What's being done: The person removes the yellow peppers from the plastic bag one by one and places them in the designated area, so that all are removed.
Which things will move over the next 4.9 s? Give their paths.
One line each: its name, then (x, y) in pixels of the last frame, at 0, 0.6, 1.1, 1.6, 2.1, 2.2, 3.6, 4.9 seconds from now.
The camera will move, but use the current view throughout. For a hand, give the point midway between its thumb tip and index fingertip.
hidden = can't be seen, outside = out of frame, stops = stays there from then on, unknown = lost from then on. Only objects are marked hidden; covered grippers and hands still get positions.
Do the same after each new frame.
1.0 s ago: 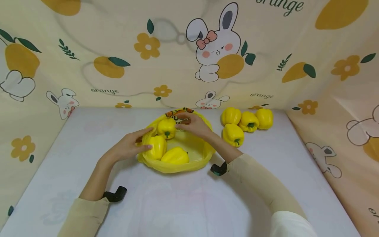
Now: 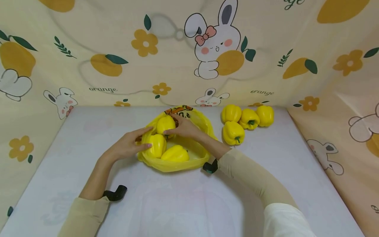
yellow bell pepper: (166, 125) (172, 124) (186, 118) (201, 115) (217, 112) (221, 112) (259, 128) (254, 136)
right hand: (171, 122) (176, 120) (189, 112) (205, 109) (221, 108) (225, 108) (267, 123) (261, 129)

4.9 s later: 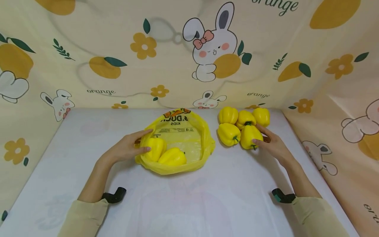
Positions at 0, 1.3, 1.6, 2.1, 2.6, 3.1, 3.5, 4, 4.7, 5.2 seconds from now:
yellow bell pepper: (172, 157) (172, 157) (172, 157) (172, 157) (172, 157) (172, 158) (170, 157) (169, 158) (183, 148) (194, 142)
right hand: (258, 131) (234, 125) (221, 130) (202, 139) (187, 149) (179, 153) (173, 156) (170, 157) (183, 146) (196, 140)

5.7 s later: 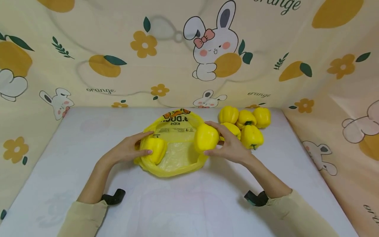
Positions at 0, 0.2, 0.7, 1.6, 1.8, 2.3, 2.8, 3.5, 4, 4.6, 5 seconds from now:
yellow bell pepper: (206, 138) (216, 134) (231, 131) (261, 123) (266, 125) (276, 130) (272, 138) stops
right hand: (209, 137) (218, 134) (237, 128) (268, 123) (272, 124) (283, 128) (278, 135) (279, 132) (272, 125) (242, 125) (219, 129)

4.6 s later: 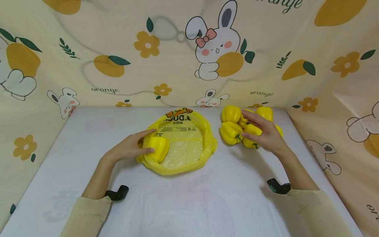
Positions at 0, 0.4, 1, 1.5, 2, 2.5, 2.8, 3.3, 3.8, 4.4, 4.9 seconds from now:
yellow bell pepper: (158, 148) (158, 148) (158, 148) (158, 148) (158, 148) (156, 147) (157, 146) (167, 143) (183, 137) (201, 137) (219, 138)
right hand: (245, 124) (221, 128) (196, 134) (178, 138) (165, 145) (162, 145) (162, 145) (170, 142) (187, 135) (206, 135) (226, 138)

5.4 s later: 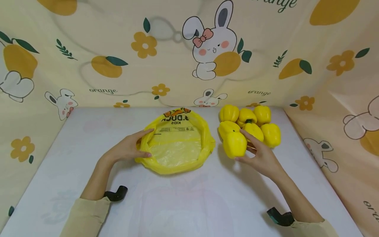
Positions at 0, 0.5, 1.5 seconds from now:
yellow bell pepper: (235, 145) (240, 150) (239, 153)
right hand: (240, 144) (246, 149) (245, 152)

